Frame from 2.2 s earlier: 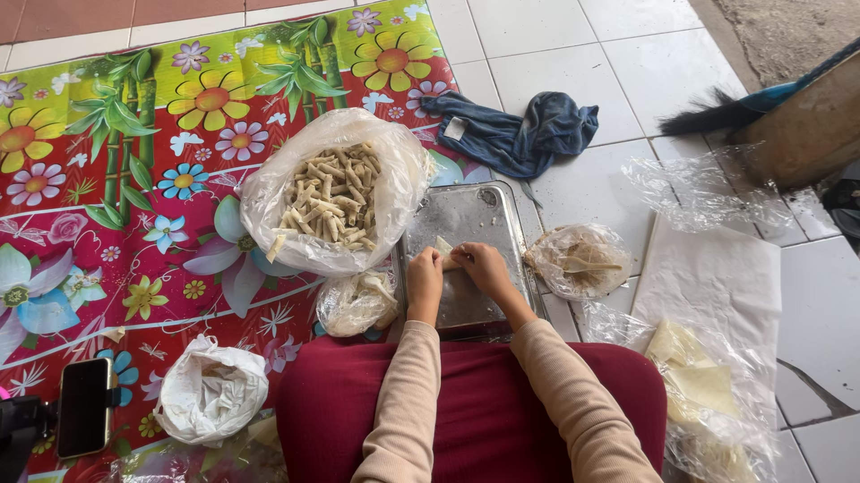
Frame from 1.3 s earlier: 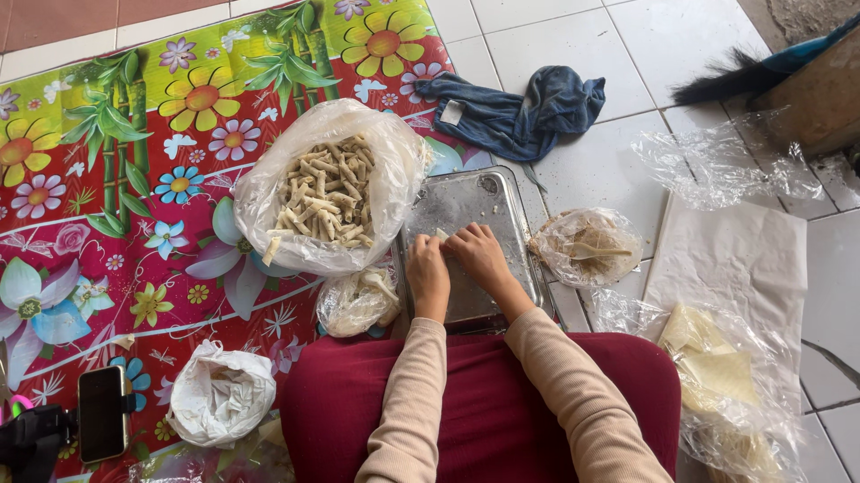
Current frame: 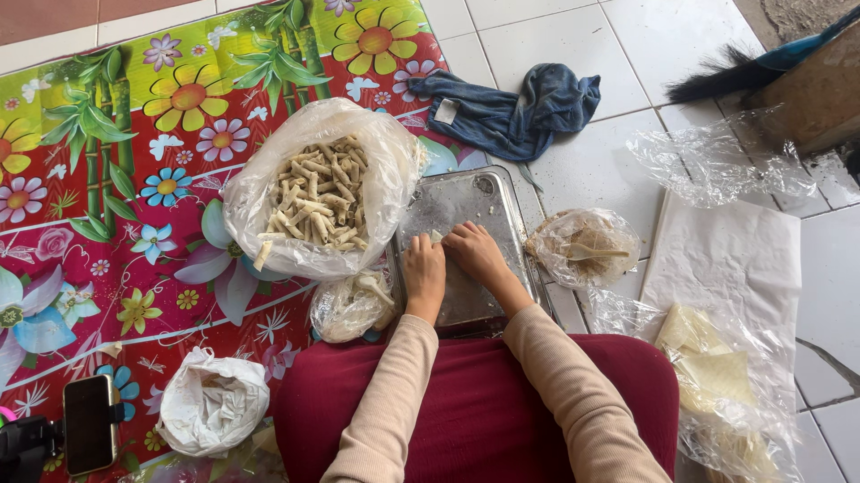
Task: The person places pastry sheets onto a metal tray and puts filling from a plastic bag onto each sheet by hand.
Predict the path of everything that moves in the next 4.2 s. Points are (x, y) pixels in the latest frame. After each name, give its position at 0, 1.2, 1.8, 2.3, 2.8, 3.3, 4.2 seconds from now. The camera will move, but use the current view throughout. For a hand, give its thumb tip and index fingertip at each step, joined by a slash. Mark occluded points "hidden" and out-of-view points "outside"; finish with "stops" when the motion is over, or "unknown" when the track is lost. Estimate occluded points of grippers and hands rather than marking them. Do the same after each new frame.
right hand: (446, 249)/(446, 242) (444, 242)/(445, 237) (493, 218)/(482, 205) (515, 225)/(501, 202) (456, 242)/(435, 234) (452, 239)/(436, 238) (440, 237)/(445, 234)

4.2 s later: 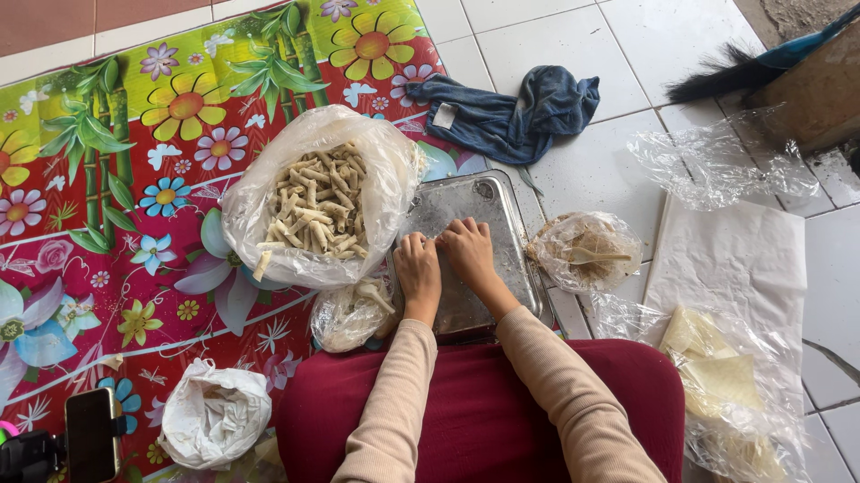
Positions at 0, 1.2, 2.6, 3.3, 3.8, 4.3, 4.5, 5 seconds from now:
large plastic bag of pastry rolls: (321, 197) (321, 197) (321, 197) (324, 193) (339, 193) (333, 189) (322, 168) (337, 196)
pale pastry roll: (262, 266) (262, 266) (262, 266) (267, 229) hidden hidden hidden hidden
left hand: (431, 246)/(431, 244) (428, 239)/(430, 222) (383, 206)/(393, 196) (273, 229)/(258, 221) (293, 221)/(271, 229) (289, 235)/(267, 228) (279, 225)/(257, 205) (300, 255)/(260, 246)
right hand: (438, 242)/(443, 239) (480, 222)/(465, 210) (486, 227)/(465, 218) (502, 233)/(492, 229) (418, 231)/(421, 214) (396, 192)/(388, 193) (406, 154)/(389, 147) (440, 217)/(446, 205)

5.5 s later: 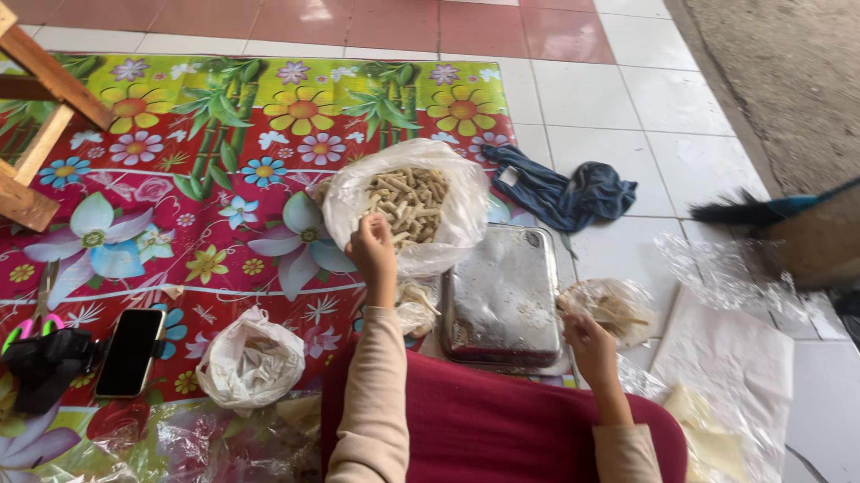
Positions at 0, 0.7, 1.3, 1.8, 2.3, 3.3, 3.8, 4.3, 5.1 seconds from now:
thin triangular pastry sheet: hidden hidden hidden (833, 440) (524, 327) (496, 251) (513, 251) stops
thin triangular pastry sheet: hidden hidden hidden hidden (515, 328) (447, 283) (482, 275) (490, 267) (499, 275)
left hand: (383, 221)/(377, 217) (401, 278)/(398, 272) (442, 284)/(443, 276) (456, 286)/(456, 279) (515, 316)/(519, 311) (463, 283)/(454, 275) (478, 267)/(484, 264) (478, 271)/(481, 271) (485, 273)/(477, 276)
right hand: (569, 329)/(565, 318) (646, 318)/(642, 308) (711, 426)/(744, 418) (819, 433)/(830, 427) (531, 348)/(553, 296) (513, 255)/(512, 255) (498, 272)/(499, 265) (511, 265)/(509, 268) (504, 288)/(503, 282)

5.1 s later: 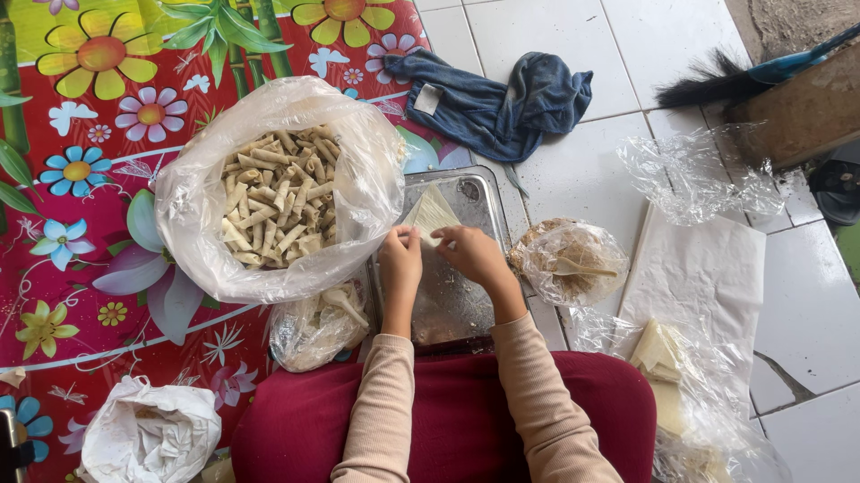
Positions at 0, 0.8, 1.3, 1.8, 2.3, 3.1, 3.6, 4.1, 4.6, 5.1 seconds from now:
thin triangular pastry sheet: (431, 228) (431, 227) (452, 214) stops
clear plastic bag of pastry sheets: (669, 374) (669, 374) (669, 374) (669, 374) (712, 357) (711, 327) (699, 313) (704, 320) (696, 316) (688, 313)
left hand: (414, 229)/(406, 232) (410, 234)/(405, 228) (412, 241)/(397, 236) (426, 253)/(416, 237) (434, 263)/(425, 249) (444, 271)/(434, 257) (444, 273)/(435, 260) stops
right hand: (440, 245)/(437, 236) (457, 237)/(465, 234) (549, 220)/(556, 223) (767, 351)/(783, 340) (725, 393)/(724, 379) (717, 314)/(723, 298) (684, 294)/(683, 267) (723, 280)/(717, 272) (686, 304)/(688, 281) (697, 286)/(698, 279)

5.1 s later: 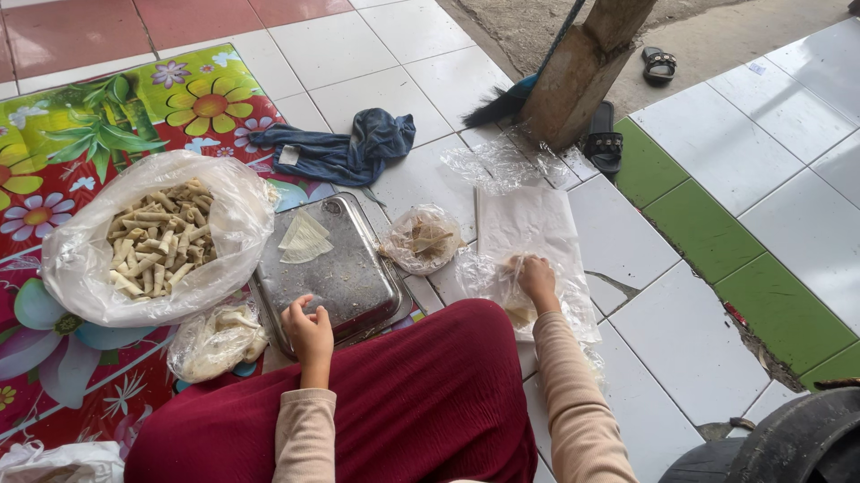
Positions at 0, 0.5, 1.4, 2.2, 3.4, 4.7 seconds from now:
left hand: (320, 309)/(309, 297) (319, 309)/(309, 298) (320, 310)/(311, 300) (322, 310)/(312, 300) (325, 311)/(316, 301) (515, 298)/(511, 277)
right hand: (520, 267)/(522, 262) (513, 272)/(515, 263) (526, 262)/(526, 258) (510, 274)/(510, 267) (533, 251)/(541, 251) (524, 296)/(524, 289)

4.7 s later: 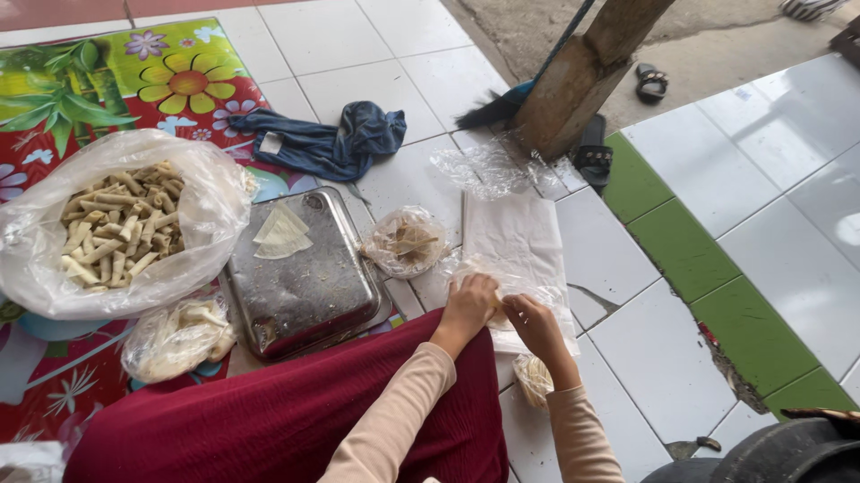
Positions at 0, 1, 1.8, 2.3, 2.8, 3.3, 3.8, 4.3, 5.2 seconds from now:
clear plastic bag of pastry sheets: (505, 299) (511, 293) (517, 325) stops
stack of yellowish pastry sheets: (497, 314) (319, 302) (269, 301) (262, 286) (233, 281) (262, 299) (265, 304) (258, 294) (254, 320)
thin pale pastry sheet: hidden hidden hidden hidden (279, 276) (284, 271) (289, 303) (290, 280) (293, 285)
left hand: (495, 306)/(492, 285) (300, 300)/(303, 287) (260, 296)/(261, 286) (246, 273)/(253, 268) (226, 266)/(241, 265) (265, 271)/(279, 278) (281, 299)/(289, 282) (269, 283)/(251, 281) (282, 294)/(277, 298)
right hand: (504, 305)/(504, 298) (570, 279)/(565, 267) (367, 290)/(361, 273) (294, 277)/(296, 273) (308, 263)/(306, 258) (299, 273)/(298, 256) (288, 289)/(284, 275) (297, 274)/(306, 271) (306, 277)/(314, 277)

